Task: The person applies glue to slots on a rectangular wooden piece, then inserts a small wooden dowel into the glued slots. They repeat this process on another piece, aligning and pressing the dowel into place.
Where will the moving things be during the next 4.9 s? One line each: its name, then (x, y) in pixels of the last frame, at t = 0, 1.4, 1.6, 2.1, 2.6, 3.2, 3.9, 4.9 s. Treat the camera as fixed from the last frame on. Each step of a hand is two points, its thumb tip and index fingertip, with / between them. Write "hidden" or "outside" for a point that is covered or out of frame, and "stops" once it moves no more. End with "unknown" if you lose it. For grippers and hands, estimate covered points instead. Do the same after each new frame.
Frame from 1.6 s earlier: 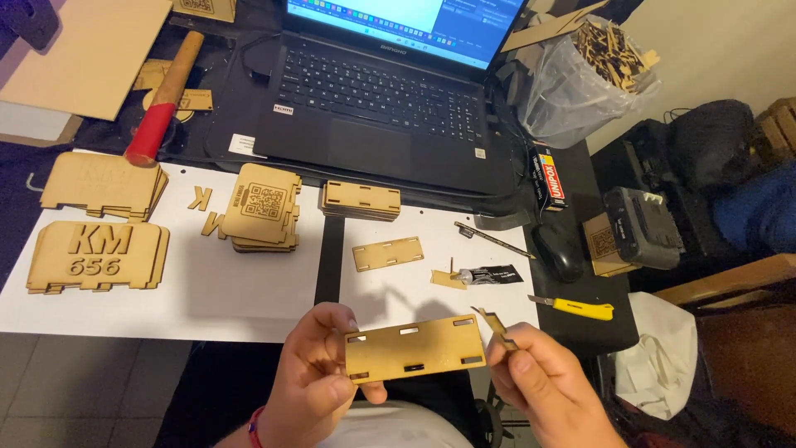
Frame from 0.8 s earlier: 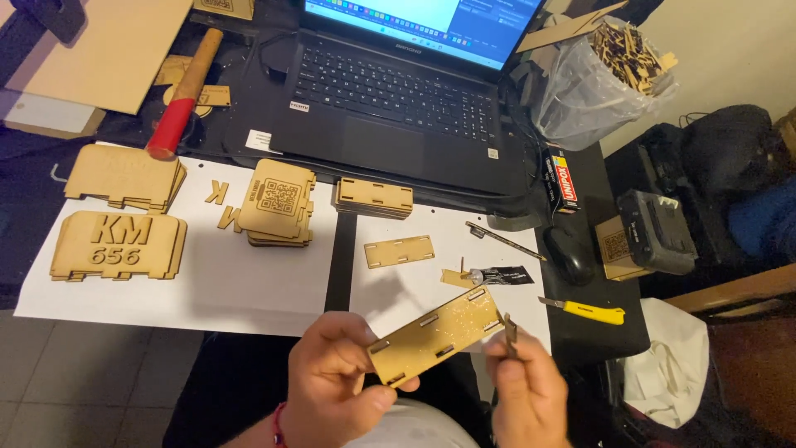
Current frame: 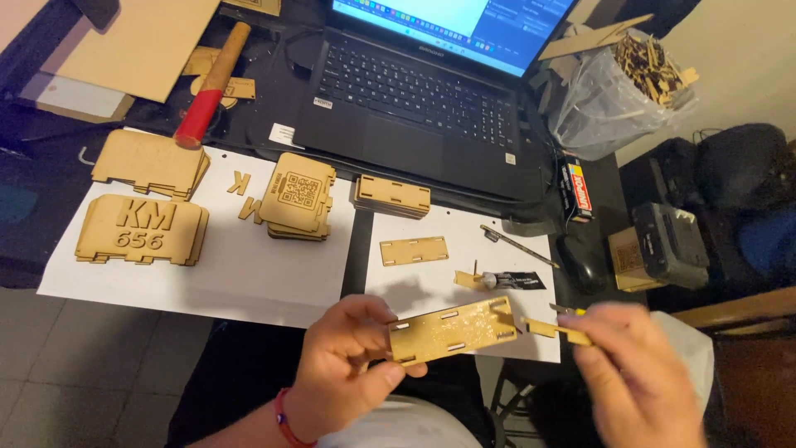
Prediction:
slotted rectangular wooden plate: (453, 331) (465, 420) (464, 417) (464, 423) (473, 439) (467, 425) (471, 425) (457, 343)
thin notched wooden stick: (557, 331) (460, 376) (450, 387) (540, 417) (493, 357) (496, 356) (469, 361) (457, 380)
left hand: (405, 370)/(410, 348) (399, 423)/(413, 384) (393, 420)/(412, 368) (398, 420)/(421, 387) outside/(431, 389) (409, 431)/(427, 379) (413, 432)/(433, 382) (419, 397)/(407, 341)
right hand: (581, 350)/(564, 323) (488, 345)/(452, 346) (469, 368)/(444, 373) (560, 384)/(523, 387) (535, 319)/(488, 328) (543, 325)/(498, 321) (523, 335)/(479, 325) (482, 401)/(467, 387)

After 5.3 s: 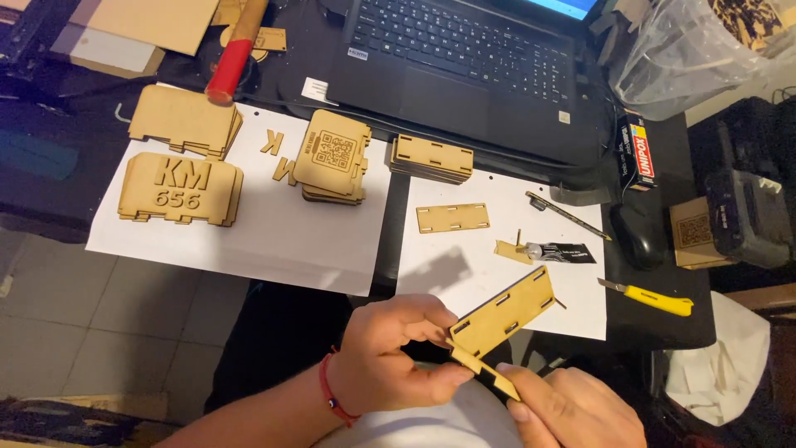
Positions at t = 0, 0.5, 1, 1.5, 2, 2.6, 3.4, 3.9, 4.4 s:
slotted rectangular wooden plate: (502, 314) (520, 375) (525, 396) (533, 429) (531, 442) (529, 437) (508, 439) (500, 435) (502, 392)
thin notched wooden stick: (490, 375) (546, 352) (522, 339) (501, 378) (503, 393) (530, 347) (488, 385) (492, 371) (627, 261)
left hand: (470, 374)/(453, 321) (456, 399)/(467, 339) (456, 408)/(471, 351) (454, 423)/(479, 372) (453, 439)/(482, 383) (448, 440)/(473, 379) (438, 430)/(469, 370) (434, 430)/(469, 374) (429, 425)/(422, 364)
right hand: (524, 390)/(505, 368) (611, 356)/(562, 322) (574, 332)/(535, 309) (539, 356)/(513, 337) (516, 340)/(516, 330) (546, 299)/(553, 289) (503, 346)/(491, 363) (504, 333)/(490, 352) (623, 274)/(609, 288)

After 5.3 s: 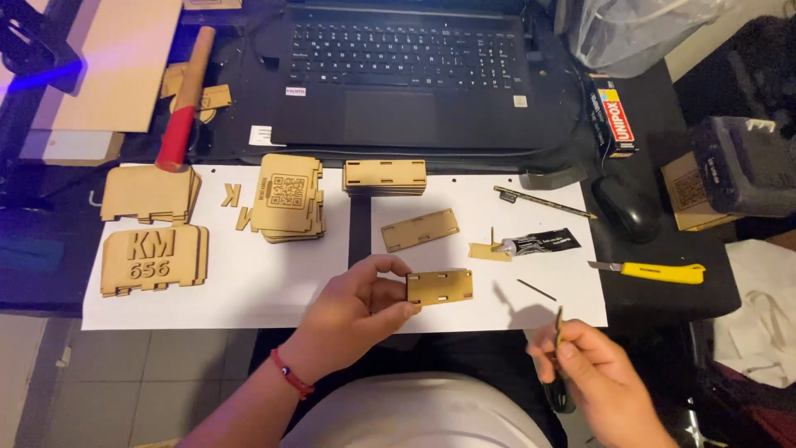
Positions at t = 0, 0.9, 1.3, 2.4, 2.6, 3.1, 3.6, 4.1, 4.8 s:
slotted rectangular wooden plate: (439, 287) (422, 276) (423, 269) (423, 269) (423, 269) (423, 269) hidden hidden hidden
slotted rectangular wooden plate: (419, 230) (419, 230) (419, 230) (424, 225) (427, 227) (448, 280) (439, 269) (433, 277) (430, 278)
thin notched wooden stick: (558, 330) (492, 296) (500, 287) (565, 231) (572, 244) (545, 283) (522, 277) (478, 274) (473, 277)
left hand: (411, 309)/(408, 282) (378, 303)/(366, 303) (375, 296)/(371, 299) (402, 234)/(391, 227) (398, 231)/(396, 233) (401, 295)/(407, 292) (393, 282)/(401, 255) (391, 287)/(398, 264) (390, 288)/(398, 264)
right hand: (561, 346)/(549, 355) (502, 313)/(495, 335) (509, 304)/(502, 323) (561, 258)/(554, 254) (539, 270)/(533, 265) (489, 305)/(484, 265) (483, 291)/(480, 253) (474, 296)/(463, 261) (471, 297)/(463, 262)

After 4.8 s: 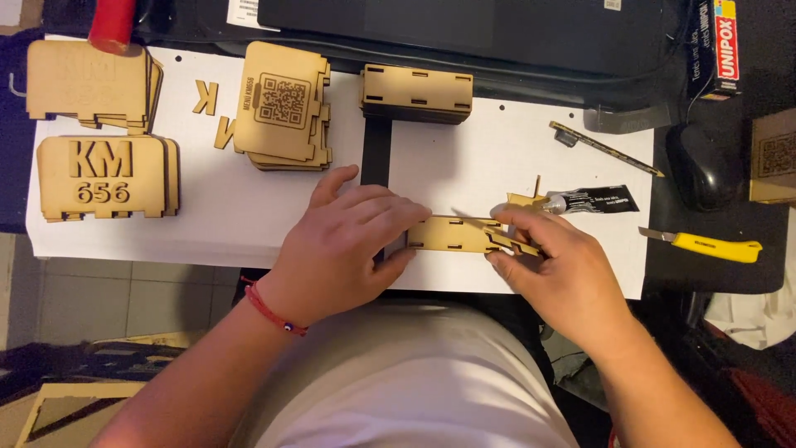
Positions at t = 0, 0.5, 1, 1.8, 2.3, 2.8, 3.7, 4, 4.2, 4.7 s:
slotted rectangular wooden plate: (455, 234) (455, 235) (454, 234) (454, 235) (498, 247) (526, 262) (531, 272) (550, 261) (562, 246) (564, 277)
thin notched wooden stick: (505, 238) (505, 239) (504, 238) (508, 243) (619, 253) (669, 282) (692, 282) (713, 271) (737, 273) (735, 286)
left hand: (408, 245)/(424, 219) (408, 246)/(423, 218) (406, 243)/(424, 217) (418, 249)/(413, 222) (448, 246)/(447, 223) (474, 270)/(474, 244) (481, 279)/(477, 259) (486, 304)/(489, 250) (471, 311)/(484, 297) (485, 308)/(481, 313)
right hand: (499, 261)/(496, 218) (499, 261)/(495, 216) (497, 260)/(494, 217) (495, 258)/(495, 214) (556, 258)/(558, 257) (574, 282)/(580, 283) (578, 284)/(606, 303) (598, 276)/(610, 276) (621, 275)/(630, 272) (615, 287)/(623, 271)

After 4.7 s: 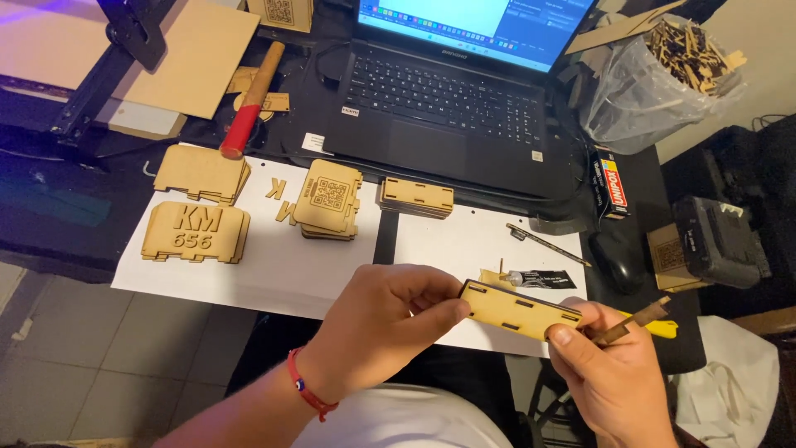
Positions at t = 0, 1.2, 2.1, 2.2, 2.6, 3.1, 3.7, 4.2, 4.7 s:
slotted rectangular wooden plate: hidden (538, 330) (554, 339) (553, 340) (549, 341) (532, 340) (541, 350) (550, 368) (549, 369)
slotted rectangular wooden plate: (519, 314) (538, 325) (554, 330) (553, 330) (549, 330) (532, 333) (542, 339) (551, 355) (550, 356)
thin notched wooden stick: (631, 322) (658, 375) (671, 377) (672, 380) (670, 381) (665, 390) (687, 416) outside outside
left hand: (464, 306)/(462, 316) (472, 312)/(480, 300) (489, 324)/(484, 320) (486, 323)/(480, 318) (482, 322)/(472, 320) (466, 329)/(470, 314) (474, 331)/(480, 320) (477, 340)/(485, 329) (477, 344)/(482, 331)
right hand: (557, 329)/(562, 320) (587, 350)/(587, 326) (612, 328)/(603, 326) (609, 329)/(603, 326) (603, 334)/(600, 325) (584, 352)/(584, 336) (599, 361)/(603, 345) (617, 382)/(621, 370) (622, 391)/(618, 375)

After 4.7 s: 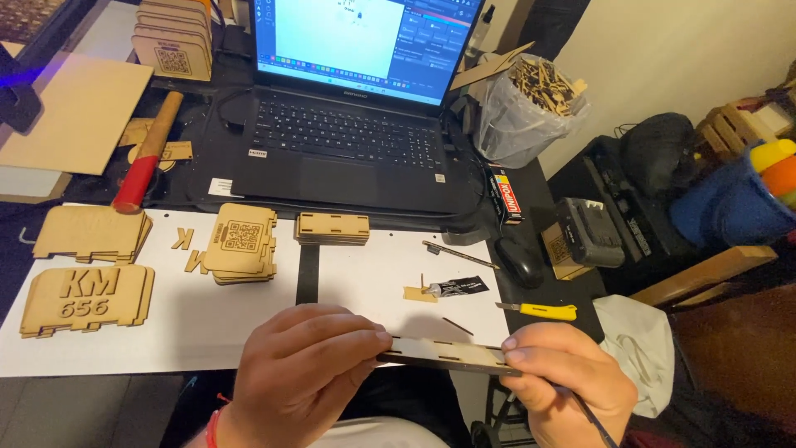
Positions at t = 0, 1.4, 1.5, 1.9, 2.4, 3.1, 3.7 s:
slotted rectangular wooden plate: (448, 353) (365, 313) stops
thin notched wooden stick: (590, 413) (427, 361) (417, 374) (408, 375) (428, 358) (427, 350) (385, 362)
left hand: (381, 355)/(384, 342) (318, 319)/(333, 289) (319, 320)/(334, 287) (320, 312)/(333, 291) (315, 312)/(334, 289) (324, 311)/(340, 301) (353, 310)/(355, 305)
right hand: (509, 371)/(507, 358) (425, 352)/(409, 323) (411, 356)/(402, 339) (400, 355)/(397, 349) (416, 351)/(412, 344) (416, 333)/(400, 331) (411, 352)/(377, 325)

